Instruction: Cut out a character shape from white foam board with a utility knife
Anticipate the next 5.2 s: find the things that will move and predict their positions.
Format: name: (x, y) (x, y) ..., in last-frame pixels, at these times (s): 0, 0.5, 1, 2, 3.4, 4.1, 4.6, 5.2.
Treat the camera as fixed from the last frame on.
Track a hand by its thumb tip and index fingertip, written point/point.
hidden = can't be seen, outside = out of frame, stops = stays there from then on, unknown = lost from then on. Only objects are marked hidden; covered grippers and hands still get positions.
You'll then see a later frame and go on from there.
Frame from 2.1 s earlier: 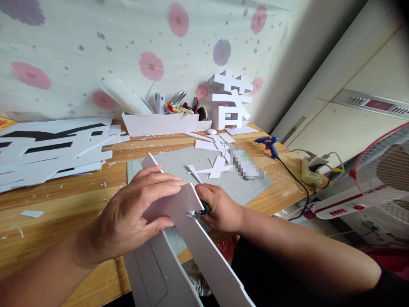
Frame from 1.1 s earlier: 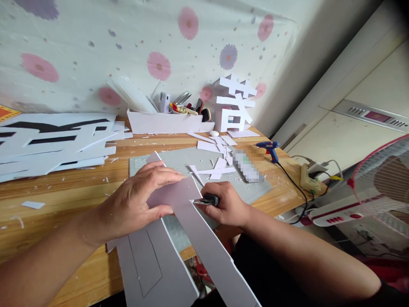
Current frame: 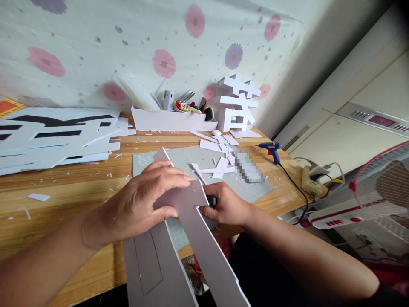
white foam board character cutout: (160, 229) (157, 210) (157, 199) (159, 203) (157, 208) (160, 213) (151, 193) (147, 202)
black utility knife: (212, 201) (222, 192) (230, 193) (221, 196) (216, 199) (209, 191) (244, 175) (235, 175)
left hand: (174, 198)/(188, 186) (170, 183)/(178, 172) (165, 172)/(171, 161) (166, 180)/(162, 162) (166, 180)/(165, 166) (171, 184)/(170, 168) (159, 165)/(162, 153) (161, 181)/(165, 161)
right hand: (201, 210)/(203, 209) (209, 198)/(214, 201) (218, 198)/(220, 199) (210, 203)/(213, 202) (206, 205)/(208, 203) (203, 197)/(205, 195) (231, 165)/(233, 171) (219, 173)/(218, 167)

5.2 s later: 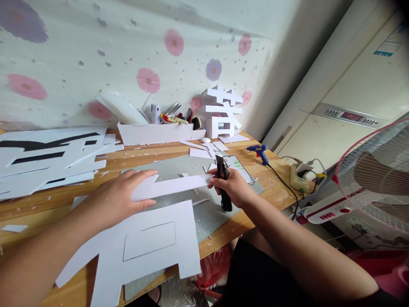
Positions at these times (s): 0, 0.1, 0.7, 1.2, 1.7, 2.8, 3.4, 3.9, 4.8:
white foam board character cutout: (135, 220) (134, 224) (119, 233) (117, 233) (118, 235) (115, 239) (114, 238) (116, 230) (125, 247)
black utility knife: (223, 182) (222, 183) (215, 197) (214, 206) (207, 211) (209, 211) (211, 213) (207, 191) hidden
left hand: (150, 195)/(154, 174) (150, 196)/(155, 177) (148, 195)/(166, 178) (146, 195)/(166, 177) (149, 194)/(167, 178) (149, 192)/(167, 179) (147, 192)/(164, 179) (145, 183)/(156, 167) (165, 204)/(178, 189)
right hand: (206, 181)/(207, 175) (205, 182)/(206, 177) (201, 185)/(197, 173) (197, 187)/(196, 195) (186, 195)/(193, 185) (184, 189)/(195, 183) (188, 193)/(197, 188) (198, 198)/(197, 188) (206, 178)/(206, 194)

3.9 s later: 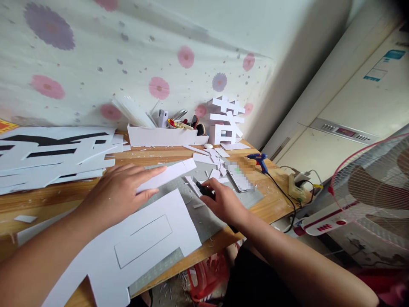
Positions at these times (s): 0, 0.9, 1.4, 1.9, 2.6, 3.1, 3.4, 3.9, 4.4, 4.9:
white foam board character cutout: (125, 225) (137, 238) (136, 240) (137, 242) (132, 231) (123, 236) (118, 241) (119, 249) stops
black utility knife: (210, 194) hidden hidden hidden (207, 190) (208, 194) (219, 182) (211, 200) stops
small white foam board offcut: hidden hidden (212, 190) (212, 192) (214, 179) hidden hidden hidden hidden hidden
left hand: (153, 183)/(165, 168) (173, 202)/(185, 189) (174, 204)/(187, 189) (171, 205)/(186, 189) (164, 193)/(177, 179) (166, 197)/(168, 179) (164, 197)/(167, 183) (168, 206)/(170, 188) (168, 208)/(172, 190) (166, 210)/(171, 191)
right hand: (200, 201)/(200, 190) (212, 180)/(210, 196) (213, 181)/(213, 197) (213, 182)/(214, 199) (216, 171)/(216, 187) (203, 202)/(207, 191) (213, 186)/(213, 181) (208, 216)/(201, 201) stops

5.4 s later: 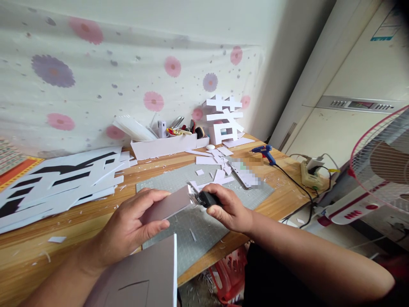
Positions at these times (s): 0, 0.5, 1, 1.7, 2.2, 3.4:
white foam board character cutout: (128, 266) (130, 269) (130, 273) (141, 253) (175, 221) (182, 196)
black utility knife: (208, 200) (208, 202) (208, 187) (211, 195) (233, 180) (240, 172)
left hand: (168, 217)/(170, 199) (169, 222)/(174, 202) (169, 225)/(174, 202) (184, 216)/(183, 196) (144, 176)/(145, 182) unknown
right hand: (206, 215)/(202, 201) (206, 218)/(200, 204) (204, 194)/(202, 189) (193, 200)/(199, 198) (219, 177)/(225, 176) (228, 165)/(235, 165)

